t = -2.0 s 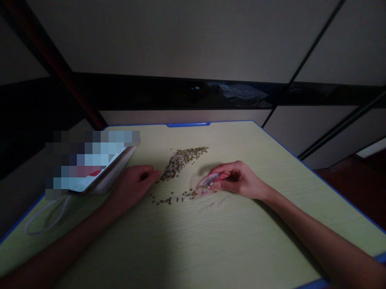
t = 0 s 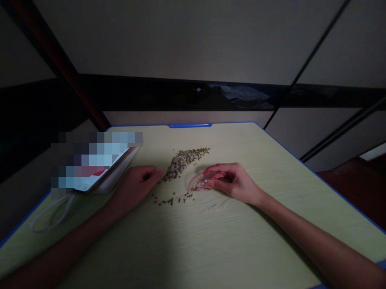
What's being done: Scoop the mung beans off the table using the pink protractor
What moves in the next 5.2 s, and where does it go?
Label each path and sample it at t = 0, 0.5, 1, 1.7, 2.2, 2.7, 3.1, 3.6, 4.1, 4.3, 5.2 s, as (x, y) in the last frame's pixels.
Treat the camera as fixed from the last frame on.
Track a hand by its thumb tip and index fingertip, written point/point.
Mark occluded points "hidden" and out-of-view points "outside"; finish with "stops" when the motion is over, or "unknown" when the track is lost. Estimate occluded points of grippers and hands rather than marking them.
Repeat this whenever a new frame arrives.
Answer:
pink protractor: (201, 181) (207, 185) (208, 189) (209, 189) (206, 190) (208, 186) (207, 184) (205, 181) (204, 186) stops
right hand: (208, 185)/(202, 178) (214, 190)/(208, 182) (215, 193)/(210, 185) (216, 192)/(209, 185) (214, 194)/(206, 188) (214, 191)/(208, 184) (213, 187)/(208, 180) (212, 183)/(207, 177) (211, 191)/(205, 183) (211, 191)/(204, 184) (212, 186)/(206, 181)

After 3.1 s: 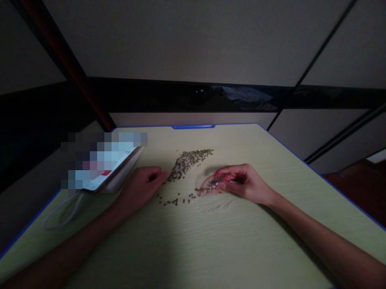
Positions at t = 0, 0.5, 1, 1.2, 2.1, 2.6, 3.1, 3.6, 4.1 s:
right hand: (218, 188)/(212, 181) (216, 184)/(211, 178) (216, 191)/(209, 184) (216, 191)/(208, 185) (217, 187)/(210, 182) (213, 186)/(207, 180) (213, 187)/(207, 182) (213, 189)/(207, 184) (213, 189)/(210, 192)

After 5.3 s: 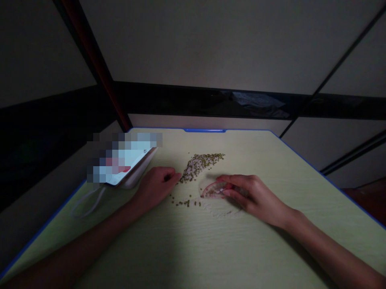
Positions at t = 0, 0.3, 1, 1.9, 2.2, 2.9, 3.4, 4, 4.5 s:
pink protractor: (215, 190) (215, 189) (212, 191) (212, 203) (213, 207) (215, 203) (211, 190) (209, 196) (211, 202)
small pile of rice grains: (227, 214) (227, 214) (227, 214) (227, 214) (226, 215) (221, 223) stops
right hand: (223, 192)/(210, 187) (226, 192)/(212, 185) (222, 192)/(207, 189) (220, 201)/(204, 196) (222, 204)/(207, 200) (224, 201)/(210, 196) (222, 194)/(208, 188) (219, 195)/(207, 195) (221, 200)/(204, 197)

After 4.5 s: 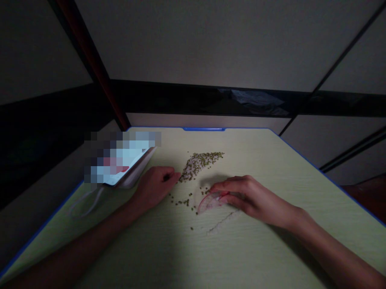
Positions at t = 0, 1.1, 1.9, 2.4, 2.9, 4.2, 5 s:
pink protractor: (211, 201) (214, 222) (207, 197) (213, 195) (213, 190) (210, 195) (210, 200)
right hand: (221, 199)/(204, 196) (221, 215)/(208, 220) (218, 198)/(202, 194) (223, 196)/(209, 190) (224, 195)/(209, 186) (220, 193)/(206, 192) (221, 197)/(203, 192)

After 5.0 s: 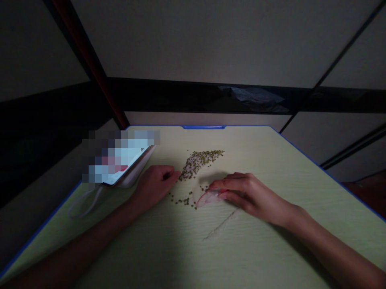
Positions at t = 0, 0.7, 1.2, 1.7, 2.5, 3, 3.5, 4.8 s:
pink protractor: (209, 198) (208, 195) (209, 194) (209, 188) (210, 186) (206, 189) (202, 193) (202, 202)
right hand: (220, 195)/(203, 191) (220, 197)/(205, 190) (221, 197)/(206, 189) (221, 194)/(207, 184) (222, 194)/(210, 188) (218, 193)/(204, 185) (213, 194)/(198, 191) (212, 199)/(197, 197)

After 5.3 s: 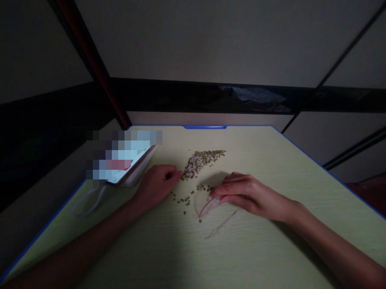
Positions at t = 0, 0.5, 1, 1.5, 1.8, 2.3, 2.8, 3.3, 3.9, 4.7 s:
pink protractor: (211, 206) (211, 214) (209, 202) (207, 214) (210, 218) (191, 216) (203, 241) (238, 225) (239, 194) (260, 261)
scattered mung beans: (194, 193) (194, 193) (194, 192) (194, 192) (194, 192) (194, 192) (194, 192) (194, 192) (200, 189) (200, 187)
small pile of rice grains: (221, 226) (221, 226) (221, 226) (221, 226) (221, 226) (221, 226) (214, 240) (249, 244) (250, 242) hidden
right hand: (221, 201)/(206, 199) (222, 208)/(208, 208) (219, 200)/(203, 193) (217, 211)/(203, 209) (222, 210)/(209, 210) (199, 215)/(191, 206) (206, 230)/(190, 226) (245, 222)/(228, 210) (245, 196)/(233, 187) (266, 255)/(248, 239)

